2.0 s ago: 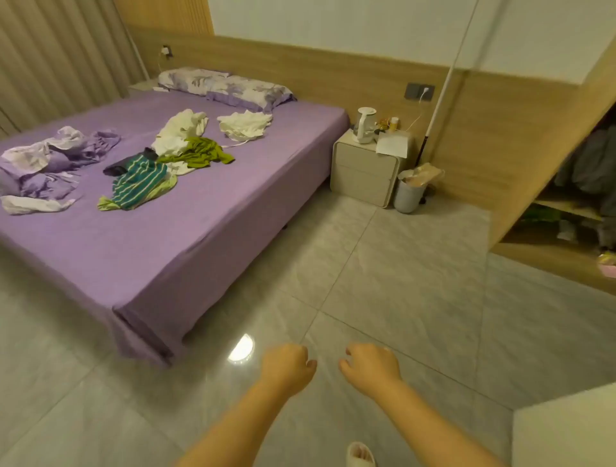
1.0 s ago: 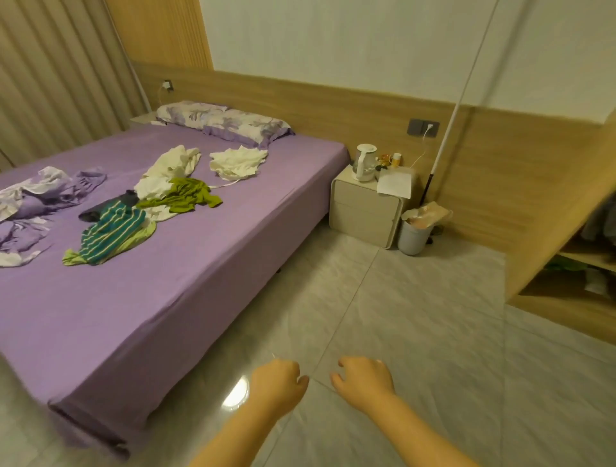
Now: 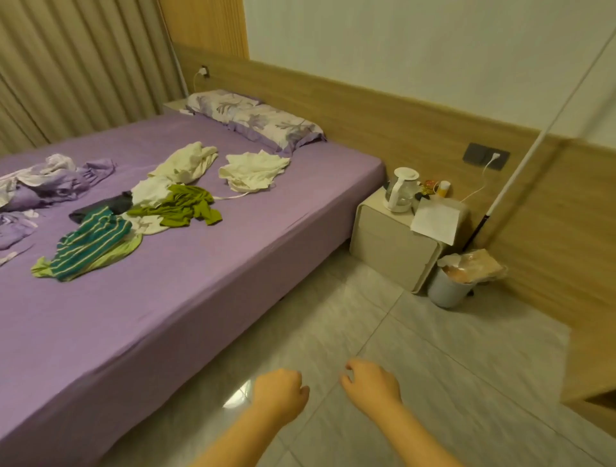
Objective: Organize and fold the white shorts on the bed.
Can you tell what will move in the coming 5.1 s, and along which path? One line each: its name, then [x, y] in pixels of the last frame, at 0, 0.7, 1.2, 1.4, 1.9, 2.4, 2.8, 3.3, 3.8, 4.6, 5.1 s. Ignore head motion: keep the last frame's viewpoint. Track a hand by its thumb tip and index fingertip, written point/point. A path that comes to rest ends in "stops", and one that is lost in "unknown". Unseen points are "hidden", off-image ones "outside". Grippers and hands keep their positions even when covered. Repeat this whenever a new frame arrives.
left hand: [306, 384]/[294, 386] [315, 288]/[305, 296] [324, 250]/[316, 255] [331, 232]/[327, 232] [319, 214]/[317, 219] [297, 184]/[292, 191] [289, 172]/[286, 180] [288, 163]/[288, 161] [270, 163]/[267, 171] [251, 163]/[251, 170] [234, 172]/[229, 175]
right hand: [345, 369]/[347, 370] [343, 288]/[346, 290] [344, 250]/[347, 255] [353, 230]/[355, 234] [335, 209]/[336, 213] [312, 176]/[313, 178] [302, 168]/[302, 170] [297, 156]/[296, 160] [279, 155]/[279, 159] [262, 154]/[261, 157] [239, 161]/[234, 160]

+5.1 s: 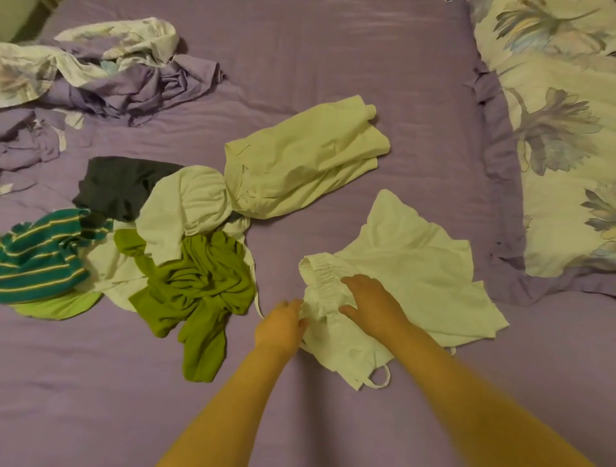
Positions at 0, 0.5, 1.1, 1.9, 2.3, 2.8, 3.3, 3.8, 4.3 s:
white drawstring shorts: [404, 285] [402, 284] [427, 265] [615, 269] [498, 367] outside [403, 406] outside [363, 413]
left hand: [306, 313]/[302, 297] [306, 306]/[304, 295] [322, 234]/[321, 244] unknown
right hand: [337, 302]/[341, 273] [319, 275]/[316, 251] [476, 200]/[473, 191] unknown

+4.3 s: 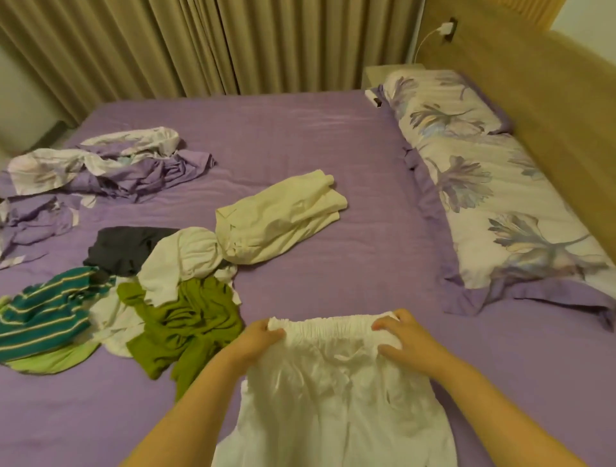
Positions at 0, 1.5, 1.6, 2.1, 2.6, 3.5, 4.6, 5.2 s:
white drawstring shorts: [337, 400] [348, 351] [348, 351] [343, 348] [343, 344] [342, 349] [342, 344] [340, 343]
left hand: [283, 332]/[286, 334] [325, 326]/[335, 310] [331, 334]/[341, 319] [355, 304]/[361, 303] [356, 299]/[348, 307] [352, 309]/[351, 304] [357, 309]/[360, 296] [361, 305]/[361, 290]
right hand: [381, 345]/[371, 327] [372, 307]/[371, 300] [370, 314]/[368, 306] [365, 310]/[359, 306] [379, 316]/[379, 309] [364, 308]/[356, 304] [362, 305]/[360, 313] [358, 308]/[357, 309]

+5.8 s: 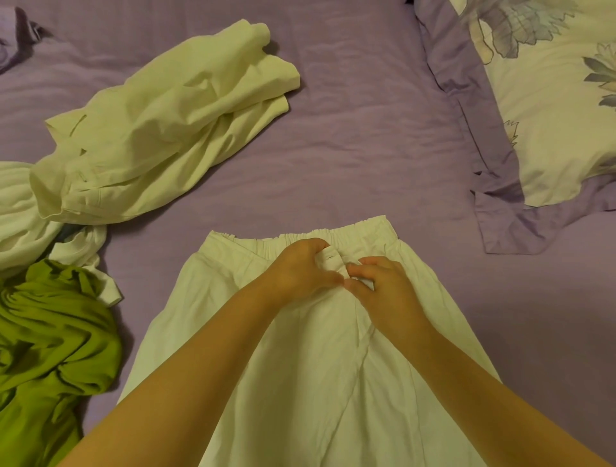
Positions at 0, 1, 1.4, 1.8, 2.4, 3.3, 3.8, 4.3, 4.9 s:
left hand: [348, 275]/[339, 258] [344, 275]/[343, 253] [354, 291]/[346, 247] [339, 276]/[335, 264] [330, 284]/[332, 280] [337, 249]/[332, 240] [331, 259]/[324, 254] [338, 264]/[339, 258] [337, 258]/[341, 256]
right hand: [346, 275]/[344, 264] [349, 274]/[341, 269] [348, 272]/[344, 268] [347, 281]/[355, 281] [331, 266]/[323, 258] [342, 255]/[335, 256] stops

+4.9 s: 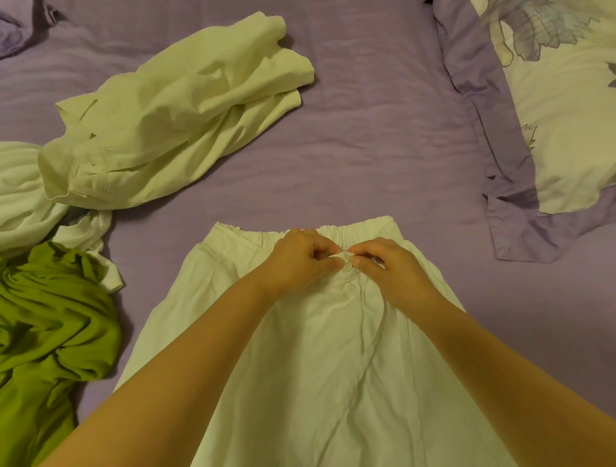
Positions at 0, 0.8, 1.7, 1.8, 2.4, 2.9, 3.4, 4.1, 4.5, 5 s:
white drawstring shorts: [322, 351] [327, 352] [359, 400] [359, 400] [359, 400] [359, 400] [366, 397] [339, 432] [334, 443] [344, 425]
left hand: [345, 256]/[348, 254] [332, 228]/[330, 224] [433, 267]/[417, 224] [441, 325]/[425, 279] [265, 459]/[254, 402] outside [179, 465]/[136, 427] outside outside/[154, 444] outside
right hand: [349, 254]/[342, 251] [385, 265]/[377, 246] [498, 386]/[518, 340] [528, 394]/[525, 344] [440, 452]/[424, 401] outside/[391, 462] outside/[367, 450] outside outside outside

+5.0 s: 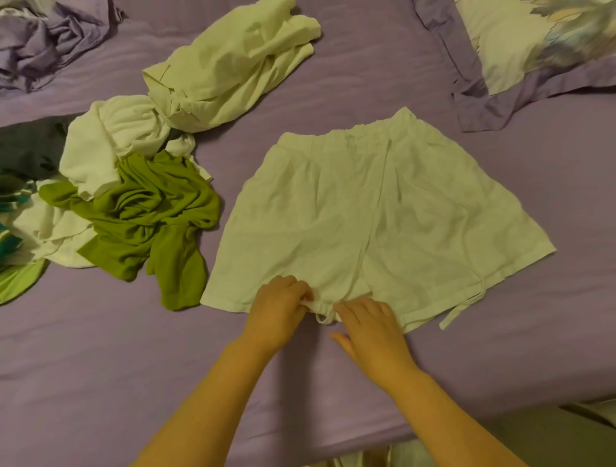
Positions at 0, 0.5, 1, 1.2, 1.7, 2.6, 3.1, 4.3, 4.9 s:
white drawstring shorts: [371, 220] [369, 221] [370, 224] [372, 224] [371, 228] [371, 228] [346, 220] [385, 205] [413, 221]
left hand: [306, 301]/[308, 292] [289, 296]/[304, 296] [305, 326]/[332, 311] [305, 325]/[331, 312] [374, 324]/[371, 310] [257, 232]/[250, 213] [238, 215]/[238, 195] [323, 208]/[328, 170] [487, 219]/[478, 208]
right hand: [334, 347]/[338, 318] [363, 326]/[353, 311] [335, 316]/[336, 317] [375, 283]/[376, 292] [396, 346]/[391, 296] [322, 201]/[310, 195] [267, 156]/[250, 156] [309, 126]/[302, 134] [433, 126]/[413, 130]

